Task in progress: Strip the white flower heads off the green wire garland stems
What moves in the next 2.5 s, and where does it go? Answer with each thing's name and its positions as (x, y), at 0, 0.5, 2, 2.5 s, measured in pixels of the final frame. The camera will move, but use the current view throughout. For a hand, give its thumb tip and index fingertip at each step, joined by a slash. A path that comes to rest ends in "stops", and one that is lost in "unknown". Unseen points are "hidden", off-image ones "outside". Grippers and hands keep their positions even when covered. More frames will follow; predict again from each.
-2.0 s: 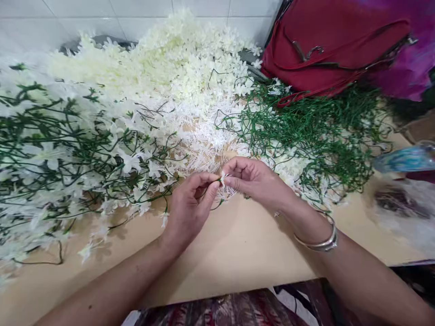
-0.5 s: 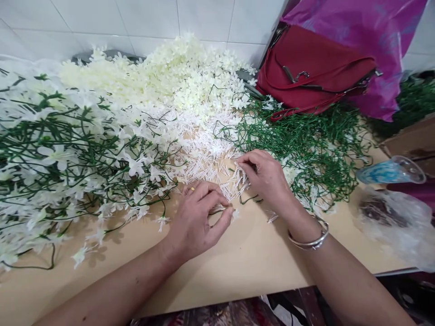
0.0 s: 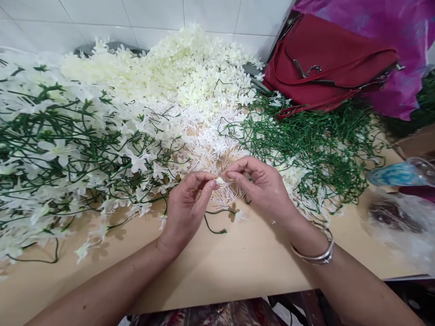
small white flower head: (220, 183) (212, 177) (220, 175) (229, 168)
left hand: (214, 183)/(215, 181) (212, 176)/(206, 179) (217, 183)/(217, 180) (211, 183)/(213, 174)
right hand: (228, 172)/(227, 174) (235, 163)/(234, 169) (223, 178)/(225, 179) (232, 169)/(235, 171)

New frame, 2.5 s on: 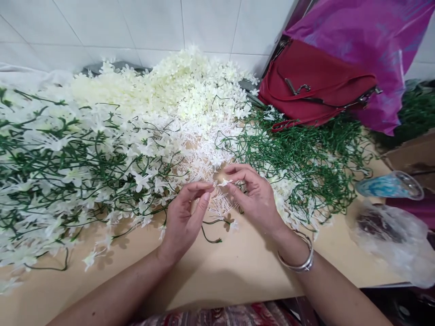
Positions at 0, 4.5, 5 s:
small white flower head: (224, 183) hidden (173, 281)
right hand: (227, 183)/(229, 186) outside (184, 275)/(181, 293)

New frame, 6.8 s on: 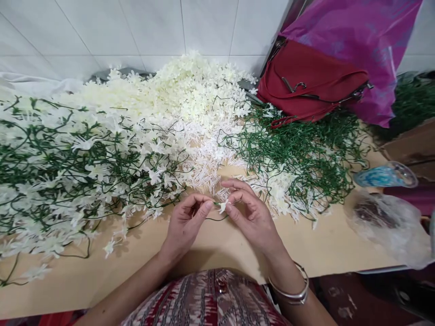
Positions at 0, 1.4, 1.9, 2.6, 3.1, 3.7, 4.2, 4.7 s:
small white flower head: (223, 206) (221, 207) (218, 204) (218, 205) (213, 202) (213, 200) (217, 202) (212, 202)
left hand: (213, 202)/(212, 207) (214, 205)/(215, 210) (217, 202)/(215, 207) (214, 202)/(214, 211) (211, 198)/(212, 208) (204, 197)/(210, 203) (210, 197)/(212, 206) (208, 197)/(209, 207)
right hand: (226, 204)/(227, 210) (219, 206)/(221, 213) (218, 204)/(220, 206) (217, 205)/(219, 206) (208, 201)/(219, 206) (212, 200)/(214, 197) (216, 201)/(218, 202) (212, 202)/(215, 206)

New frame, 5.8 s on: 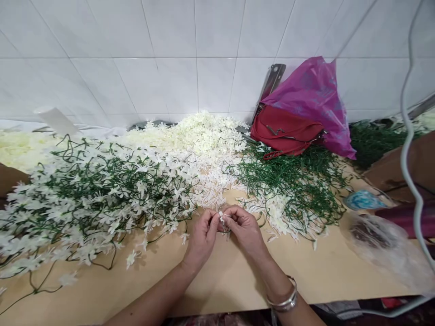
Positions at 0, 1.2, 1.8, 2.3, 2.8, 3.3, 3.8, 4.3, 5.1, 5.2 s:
small white flower head: hidden hidden hidden (234, 198) (217, 210) (216, 216) (219, 215) (218, 219) (220, 214) (222, 217)
left hand: (220, 212)/(220, 223) (227, 230)/(231, 229) (224, 231)/(228, 234) (223, 226)/(226, 219) (208, 213)/(208, 211) (213, 216)/(216, 213) (209, 217)/(214, 209) (215, 220)/(215, 219) (217, 217)/(214, 214) (217, 217)/(215, 214)
right hand: (222, 215)/(224, 218) (246, 207)/(243, 212) (227, 187)/(218, 184) (238, 195)/(236, 198) (220, 211)/(222, 215) (219, 220)/(221, 222) (221, 219)/(223, 222) (221, 220)/(218, 221) (234, 226)/(232, 227) (230, 223)/(229, 223)

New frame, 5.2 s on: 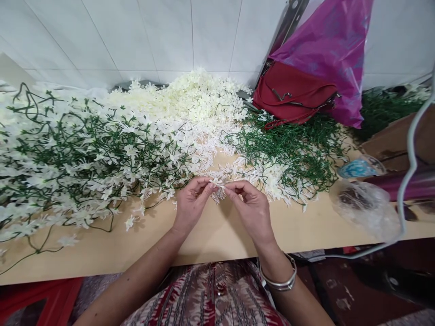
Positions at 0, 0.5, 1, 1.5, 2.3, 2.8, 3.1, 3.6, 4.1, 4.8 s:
green wire stem: hidden hidden hidden hidden hidden hidden (229, 170) (230, 182) (225, 192) (219, 196)
small white flower head: (219, 184) (220, 183) (215, 182) (218, 183) (245, 204) (252, 203) (247, 202) (238, 191) (238, 191) (239, 209)
left hand: (214, 184)/(212, 182) (215, 187)/(216, 186) (212, 184)/(213, 183) (214, 186)/(215, 185) (240, 175)/(243, 174) (253, 170)/(253, 170) (226, 171)/(222, 161) (222, 182)/(218, 182) (226, 187)/(229, 178) (220, 184)/(223, 184)
right hand: (227, 189)/(226, 189) (219, 186)/(226, 183) (217, 183)/(218, 183) (219, 183)/(220, 187) (249, 205)/(250, 210) (253, 204)/(254, 208) (250, 202)/(251, 204) (238, 190)/(239, 191) (238, 191)/(240, 184) (239, 206)/(239, 209)

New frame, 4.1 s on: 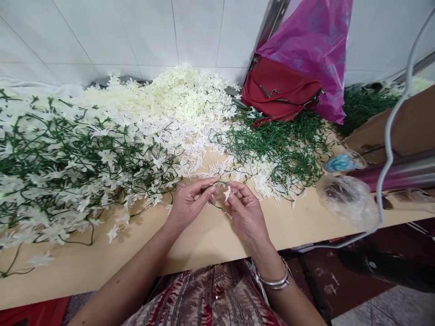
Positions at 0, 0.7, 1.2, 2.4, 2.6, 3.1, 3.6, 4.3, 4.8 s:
green wire stem: (215, 195) (209, 199) (199, 225) (211, 199) (211, 200) (212, 201) (211, 203) (211, 200) (212, 205)
small white flower head: (228, 193) (229, 211) (214, 178) (220, 188) stops
left hand: (215, 189)/(219, 179) (210, 186)/(212, 185) (222, 209)/(219, 213) (215, 186)/(214, 190) stops
right hand: (227, 194)/(230, 185) (229, 209)/(230, 211) (215, 177)/(216, 177) (219, 186)/(222, 187) (218, 186)/(221, 188) (219, 188)/(222, 189) (221, 185)/(220, 181) (217, 188)/(221, 189) (219, 186)/(222, 184)

